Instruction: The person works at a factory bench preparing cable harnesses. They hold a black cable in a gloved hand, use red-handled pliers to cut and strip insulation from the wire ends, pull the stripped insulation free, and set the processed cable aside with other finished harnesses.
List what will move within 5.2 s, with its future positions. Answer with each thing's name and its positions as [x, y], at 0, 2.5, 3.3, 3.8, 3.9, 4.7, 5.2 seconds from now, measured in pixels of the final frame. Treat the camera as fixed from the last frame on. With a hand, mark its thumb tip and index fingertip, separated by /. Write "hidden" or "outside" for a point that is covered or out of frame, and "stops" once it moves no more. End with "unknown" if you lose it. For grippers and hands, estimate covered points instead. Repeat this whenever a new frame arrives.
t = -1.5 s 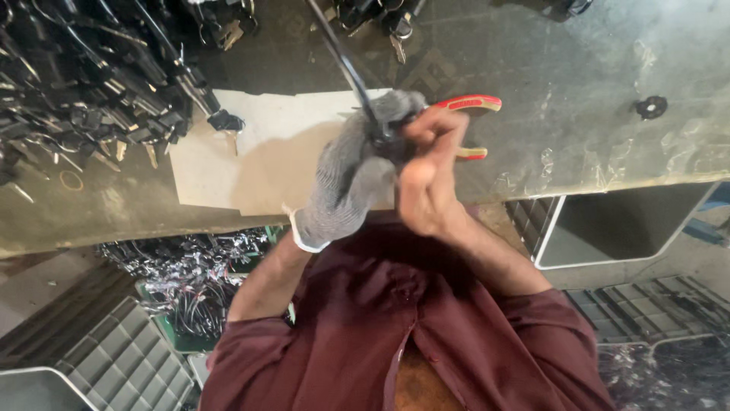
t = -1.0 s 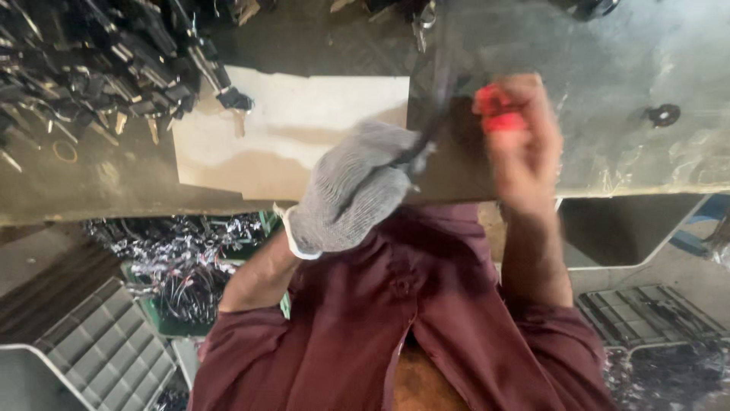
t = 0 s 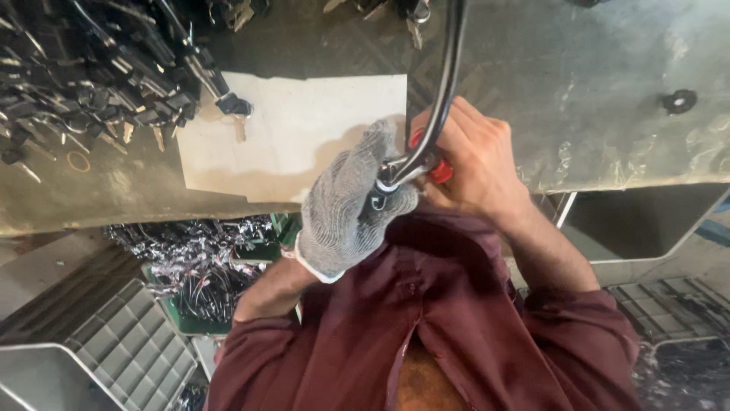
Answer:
red-handled needle-nose pliers: [431, 164] [446, 103] stops
black cable harness with key switch: hidden hidden [390, 171] [305, 157] [262, 166] [385, 121] [290, 197]
left hand: [411, 196]/[377, 126] [301, 69]/outside [402, 158]/[423, 145] [307, 191]/[345, 180] [317, 196]/[349, 183] [384, 155]/[400, 125] [357, 197]/[364, 175]
right hand: [419, 164]/[426, 138] outside [410, 231]/[386, 229] [366, 192]/[369, 163] [385, 180]/[402, 131] [443, 119]/[423, 89] [426, 175]/[416, 130]

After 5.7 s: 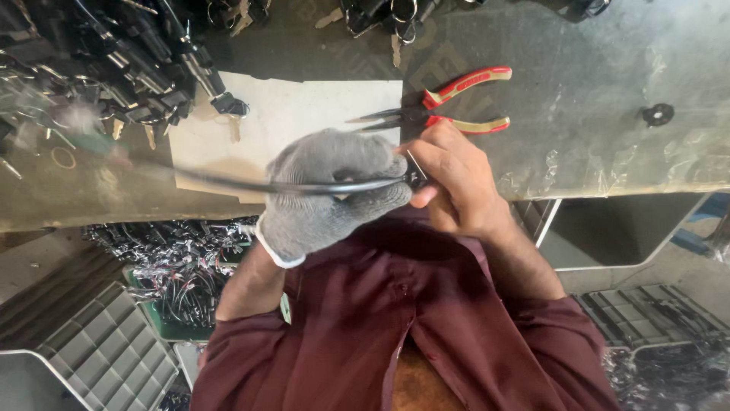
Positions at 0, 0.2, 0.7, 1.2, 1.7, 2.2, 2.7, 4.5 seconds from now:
red-handled needle-nose pliers: [436, 112] [436, 112] [436, 112] [436, 112] [439, 121] [430, 151] [424, 155] [443, 107]
black cable harness with key switch: [314, 188] [290, 163] [312, 138] [337, 108] [352, 93] [438, 142] [407, 125] hidden
left hand: [390, 198]/[373, 160] [401, 191]/[387, 164] [401, 197]/[409, 157] [394, 170]/[403, 159] [345, 143]/[356, 120] [365, 199]/[368, 179] [403, 197]/[370, 125] [336, 113]/[309, 35]
right hand: [408, 191]/[409, 148] [404, 182]/[403, 142] [402, 171]/[381, 156] [397, 185]/[390, 139] [419, 145]/[460, 92] [412, 135]/[424, 120] [410, 149]/[423, 129] outside

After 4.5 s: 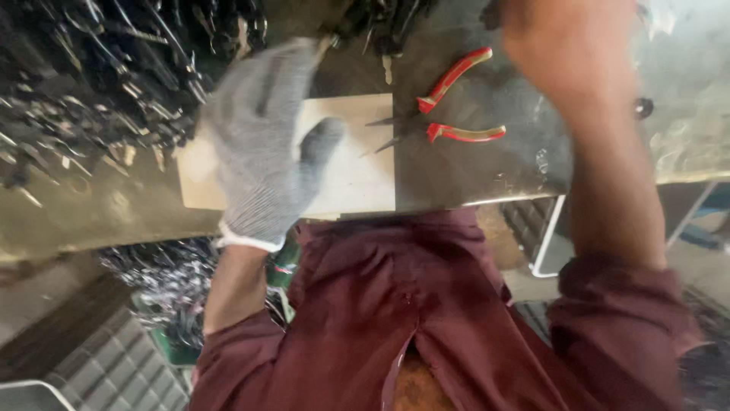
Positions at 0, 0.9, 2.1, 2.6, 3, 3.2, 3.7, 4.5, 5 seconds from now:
black cable harness with key switch: hidden [449, 132] [533, 269] [375, 111] [297, 195] [296, 200] [298, 177] [301, 182] [363, 106]
left hand: [332, 127]/[303, 57] [405, 224]/[415, 201] [514, 278]/[520, 256] [377, 141]/[393, 113] [396, 191]/[378, 176] [402, 187]/[382, 172] [398, 191]/[381, 157] [409, 213]/[423, 170] [394, 170]/[398, 130]
right hand: [523, 6]/[527, 11] [459, 147]/[433, 166] outside/[664, 276] [386, 167]/[378, 107] [405, 172]/[398, 132] [405, 177]/[403, 142] [402, 178]/[407, 145] [405, 199]/[375, 192] [398, 159]/[413, 120]

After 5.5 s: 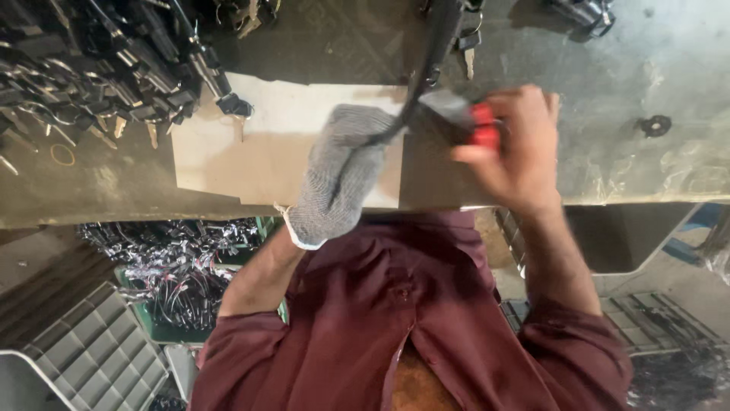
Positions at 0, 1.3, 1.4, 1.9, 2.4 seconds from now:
red-handled needle-nose pliers: [479, 123] [434, 169] [436, 172] [431, 170] hidden
black cable harness with key switch: [408, 108] [438, 132] [443, 131] [446, 131] [475, 163]
left hand: [373, 152]/[383, 131] [399, 195]/[381, 142] [389, 186]/[376, 142] [399, 186]/[389, 123] [405, 211]/[407, 139]
right hand: [439, 159]/[474, 119] [409, 160]/[436, 147] [419, 162]/[443, 146] [413, 154]/[434, 150] [394, 167]/[416, 147]

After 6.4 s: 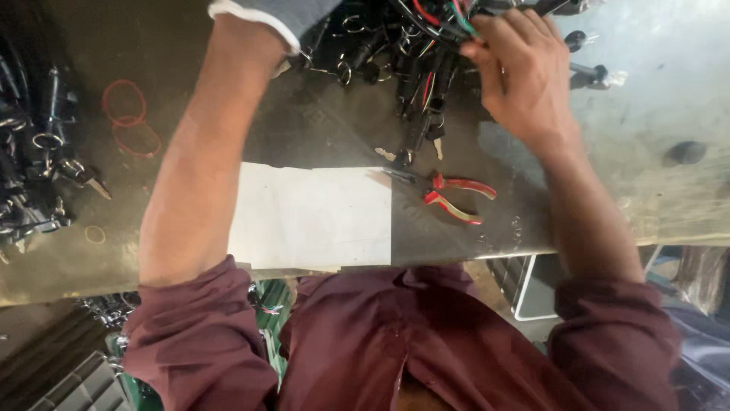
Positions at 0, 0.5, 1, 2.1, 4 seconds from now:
bunch of black cable harnesses: [382, 34] [356, 37] [309, 38] [338, 104] [252, 142]
right hand: [479, 46]/[483, 26] [420, 43]/[441, 8] [505, 2]/[502, 18] [365, 255]/[365, 222] [579, 64]/[585, 49]

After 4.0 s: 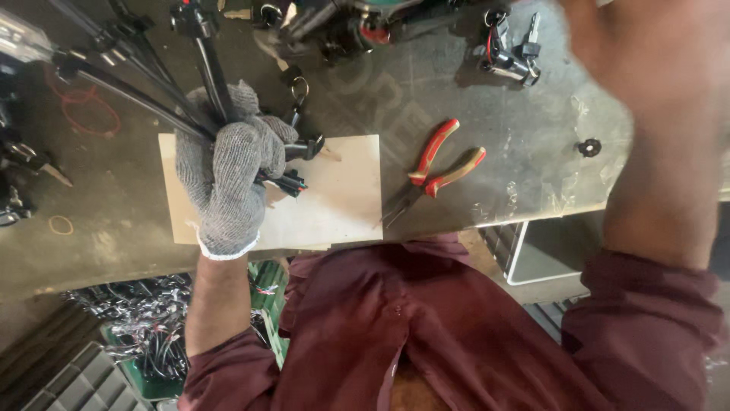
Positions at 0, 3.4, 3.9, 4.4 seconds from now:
bunch of black cable harnesses: [222, 114] [205, 122] [231, 121] [229, 128]
left hand: [246, 135]/[230, 96] [253, 141]/[254, 124] [280, 135]/[263, 105] [285, 140]/[275, 114]
right hand: [578, 11]/outside [544, 51]/[537, 43] unknown

